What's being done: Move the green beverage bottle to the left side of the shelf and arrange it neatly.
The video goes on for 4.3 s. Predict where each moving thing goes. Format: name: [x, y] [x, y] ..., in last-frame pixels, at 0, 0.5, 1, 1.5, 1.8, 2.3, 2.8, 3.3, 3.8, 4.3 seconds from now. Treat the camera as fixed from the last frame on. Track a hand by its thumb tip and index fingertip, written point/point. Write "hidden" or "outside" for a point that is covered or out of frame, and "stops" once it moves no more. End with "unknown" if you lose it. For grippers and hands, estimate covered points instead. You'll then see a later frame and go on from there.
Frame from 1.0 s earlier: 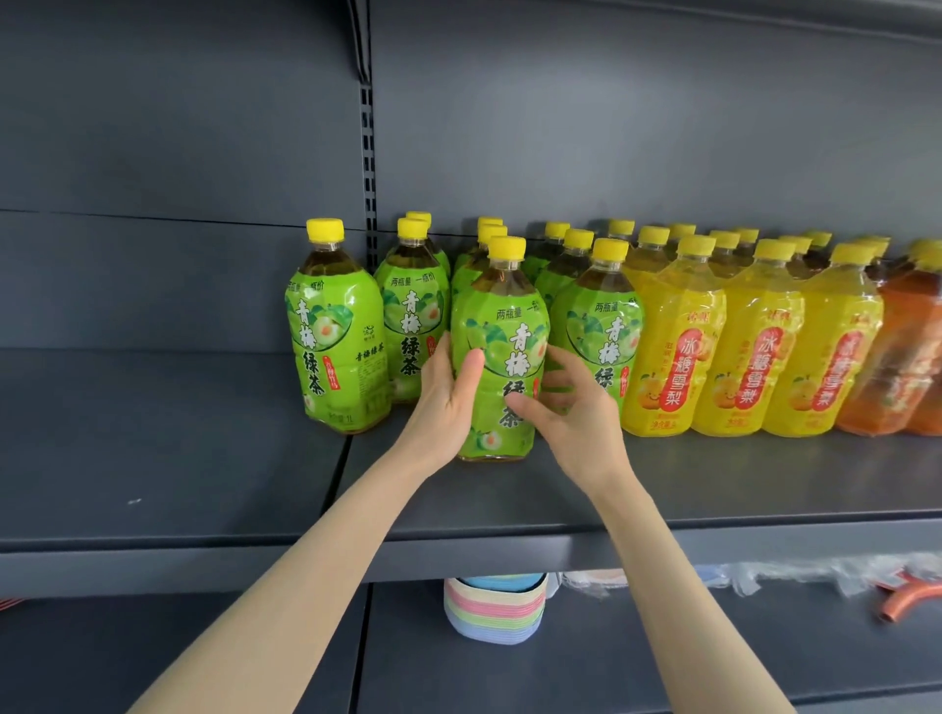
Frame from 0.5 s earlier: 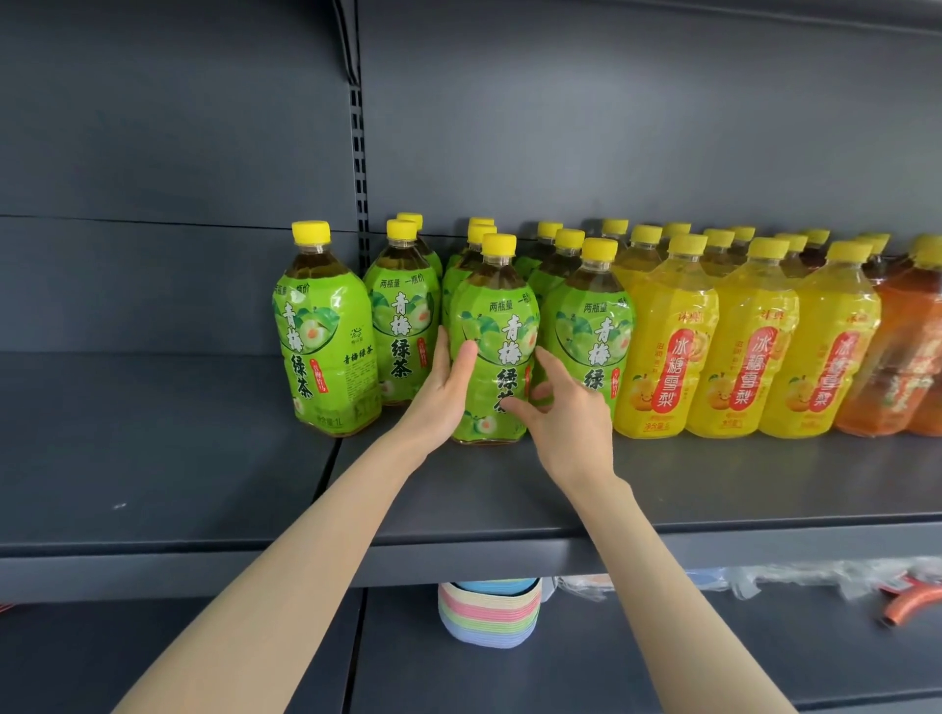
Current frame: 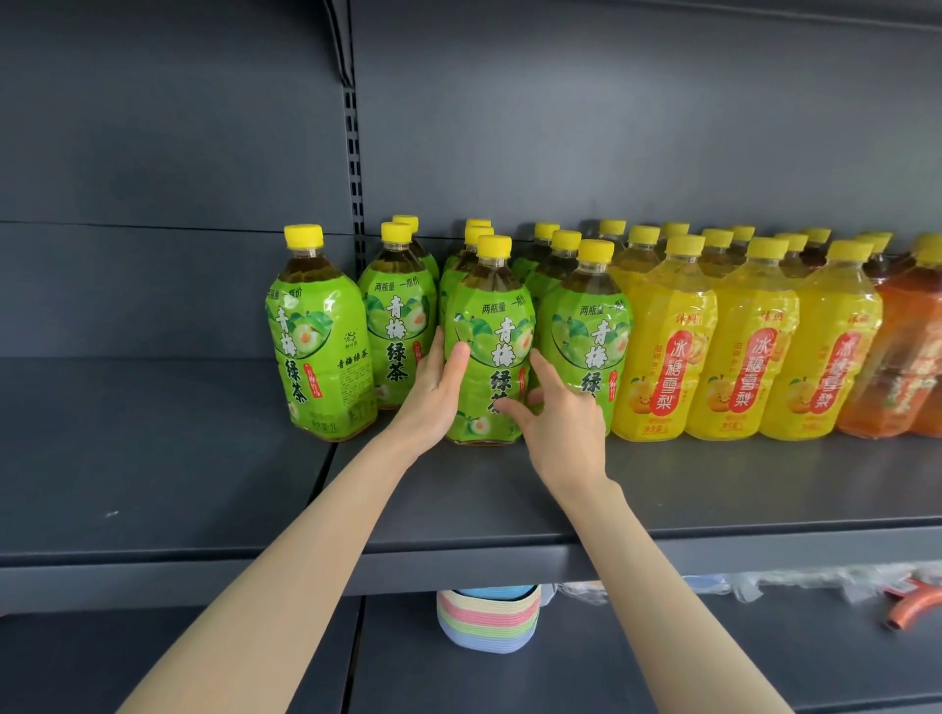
green tea bottle with yellow cap: [489, 349] [443, 350] stops
green tea bottle with yellow cap: [319, 343] [319, 343] [323, 350] [401, 385] [494, 390] [511, 388] [508, 387] [510, 386] [509, 389] [412, 386]
green tea bottle with yellow cap: [397, 322] [397, 322] [397, 322] [397, 322] [397, 322] [398, 324] [402, 323] [405, 321] [399, 325] [369, 289]
left hand: [462, 338]/[444, 313] [354, 379]/[337, 368] [335, 343]/[311, 339] [351, 386]/[366, 355] [375, 355]/[362, 345] [413, 341]/[370, 317] [406, 339]/[371, 313] [413, 337]/[370, 314] [403, 339]/[363, 326] [431, 357]/[381, 321]
right hand: [495, 391]/[535, 339] [451, 384]/[456, 376] [371, 390]/[393, 350] [391, 397]/[426, 359] [499, 383]/[534, 356] [516, 381]/[533, 362] [526, 386]/[547, 367] [526, 388]/[540, 369] [520, 384]/[524, 386] [435, 378]/[452, 358]

